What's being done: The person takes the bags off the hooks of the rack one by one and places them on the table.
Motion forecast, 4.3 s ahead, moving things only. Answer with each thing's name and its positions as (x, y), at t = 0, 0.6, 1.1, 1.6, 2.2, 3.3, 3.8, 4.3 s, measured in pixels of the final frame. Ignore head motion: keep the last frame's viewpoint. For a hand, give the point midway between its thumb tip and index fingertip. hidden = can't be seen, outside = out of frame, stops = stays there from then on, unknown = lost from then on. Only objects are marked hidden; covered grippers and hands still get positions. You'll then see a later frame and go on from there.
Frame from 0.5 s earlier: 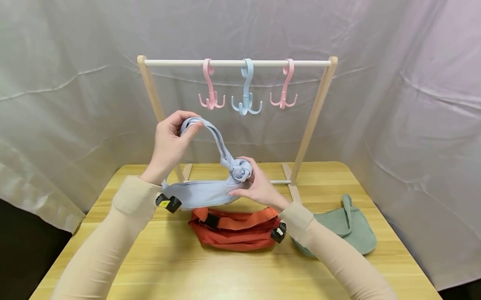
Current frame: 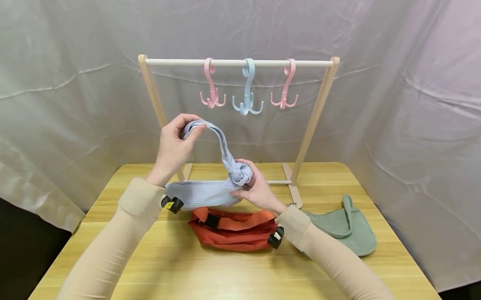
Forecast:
light blue fabric bag: (204, 194) (197, 204) (191, 200) (192, 202) (190, 199) (174, 203) (171, 210) (159, 216)
left hand: (206, 123) (191, 126) (188, 155) (198, 186) (170, 192) (142, 177) (140, 178) (135, 185)
right hand: (235, 177) (231, 172) (227, 168) (224, 168) (228, 168) (219, 180) (207, 176) (190, 191)

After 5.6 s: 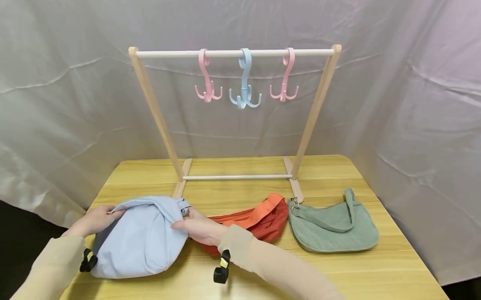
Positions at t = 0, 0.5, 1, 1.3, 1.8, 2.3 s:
light blue fabric bag: (140, 238) (143, 240) (150, 243) stops
red-orange waist bag: (247, 225) (247, 225) (240, 231) stops
left hand: (124, 210) (135, 209) (173, 209) stops
right hand: (172, 218) (190, 215) (220, 233) (226, 241) (219, 238) (218, 238)

